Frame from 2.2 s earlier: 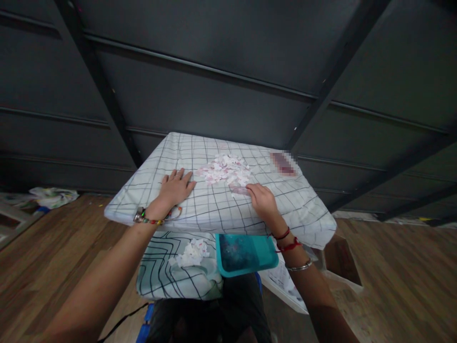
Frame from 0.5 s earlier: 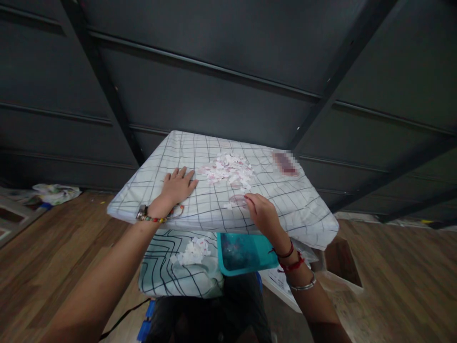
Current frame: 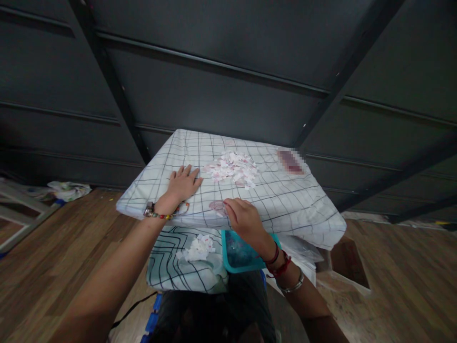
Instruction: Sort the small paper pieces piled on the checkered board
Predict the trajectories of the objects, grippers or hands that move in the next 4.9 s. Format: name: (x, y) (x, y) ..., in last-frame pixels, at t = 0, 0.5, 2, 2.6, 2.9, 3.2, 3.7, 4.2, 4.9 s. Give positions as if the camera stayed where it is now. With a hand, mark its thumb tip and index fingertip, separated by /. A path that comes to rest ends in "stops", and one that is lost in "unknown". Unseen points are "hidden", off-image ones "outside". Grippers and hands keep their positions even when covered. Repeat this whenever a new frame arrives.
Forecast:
translucent pink plastic scraper: (217, 206) (205, 215) (257, 184) (257, 190) (262, 192) (256, 191) (250, 189) (249, 187) (259, 190)
small white paper piece: hidden hidden hidden (252, 184) (253, 194) (252, 195) hidden hidden (253, 194)
right hand: (227, 206)/(222, 204) (213, 219)/(209, 218) (267, 185)/(263, 183) (267, 191)/(261, 189) (271, 192)/(266, 190) (266, 191)/(261, 189) (261, 190)/(254, 187) (261, 189)/(255, 186) (270, 190)/(264, 188)

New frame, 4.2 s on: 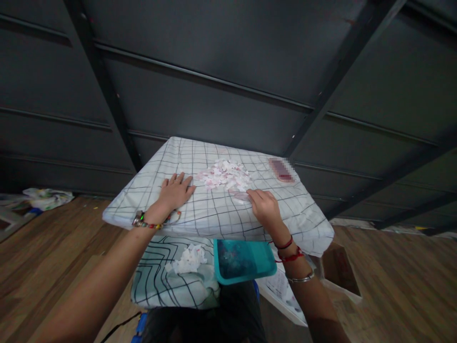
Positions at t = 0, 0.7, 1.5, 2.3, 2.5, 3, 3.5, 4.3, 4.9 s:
translucent pink plastic scraper: (241, 195) (252, 198) (245, 203) (219, 215) (208, 221) (221, 212) (248, 195) (241, 188) (239, 189)
small white paper piece: hidden (245, 202) (240, 208) (215, 222) (202, 227) hidden hidden hidden hidden
right hand: (253, 197)/(247, 194) (262, 198)/(256, 196) (255, 203)/(250, 201) (229, 217)/(224, 214) (218, 223)/(213, 221) (231, 213)/(226, 211) (256, 197)/(251, 194) (250, 191)/(246, 189) (248, 190)/(245, 189)

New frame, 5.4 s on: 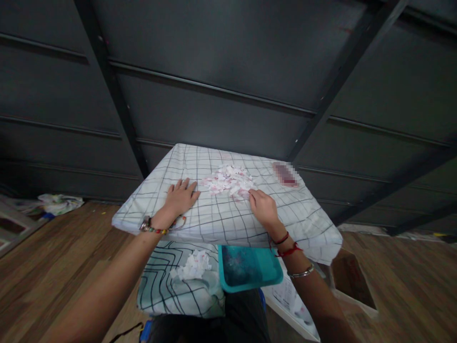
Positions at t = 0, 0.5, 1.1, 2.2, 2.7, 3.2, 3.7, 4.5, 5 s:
translucent pink plastic scraper: (243, 194) (244, 195) (244, 195) (238, 197) (236, 200) (236, 203) (243, 219) (247, 238) (257, 213)
small pink-marked paper piece: hidden hidden hidden (236, 200) (235, 202) (237, 206) (243, 222) hidden hidden
right hand: (252, 196)/(248, 194) (253, 196)/(249, 195) (253, 197)/(249, 196) (245, 196)/(240, 196) (244, 199)/(238, 199) (246, 201)/(239, 202) (252, 216)/(246, 217) (259, 236)/(251, 236) (267, 212)/(262, 212)

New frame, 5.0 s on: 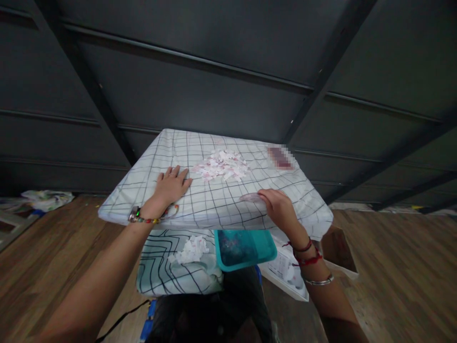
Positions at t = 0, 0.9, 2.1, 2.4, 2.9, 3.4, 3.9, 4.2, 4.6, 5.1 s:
translucent pink plastic scraper: (251, 197) (251, 187) (228, 191) (228, 194) (203, 205) (194, 216) (242, 177) (243, 173) (242, 177) (244, 177)
small white paper piece: hidden (247, 192) (229, 199) (227, 199) (202, 211) hidden hidden hidden hidden hidden
right hand: (261, 196)/(256, 196) (261, 186)/(257, 184) (238, 191)/(234, 189) (235, 194)/(232, 196) (212, 207)/(207, 206) (205, 217)/(200, 216) (251, 178)/(246, 176) (253, 173)/(248, 172) (251, 175)/(246, 175) (251, 176)/(245, 175)

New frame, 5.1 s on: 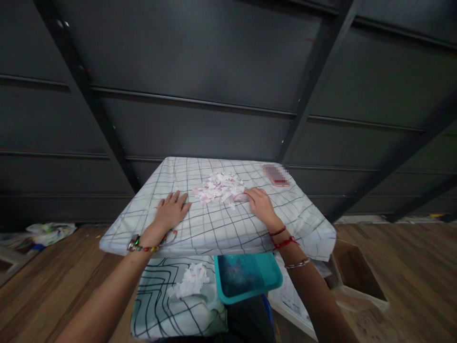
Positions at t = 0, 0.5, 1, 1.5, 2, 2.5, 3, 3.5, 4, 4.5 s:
translucent pink plastic scraper: (241, 197) (237, 199) (236, 204) (235, 211) (228, 215) (200, 231) (200, 235) (244, 197) (244, 197) (238, 202)
small white paper piece: (231, 204) (231, 204) (231, 208) (230, 219) (226, 222) (201, 241) hidden hidden hidden hidden
right hand: (248, 196)/(241, 195) (245, 199)/(239, 198) (242, 201)/(236, 201) (244, 209)/(238, 208) (235, 216)/(230, 216) (209, 232)/(204, 234) (209, 235)/(205, 235) (253, 197)/(248, 195) (253, 198)/(249, 197) (246, 205)/(241, 202)

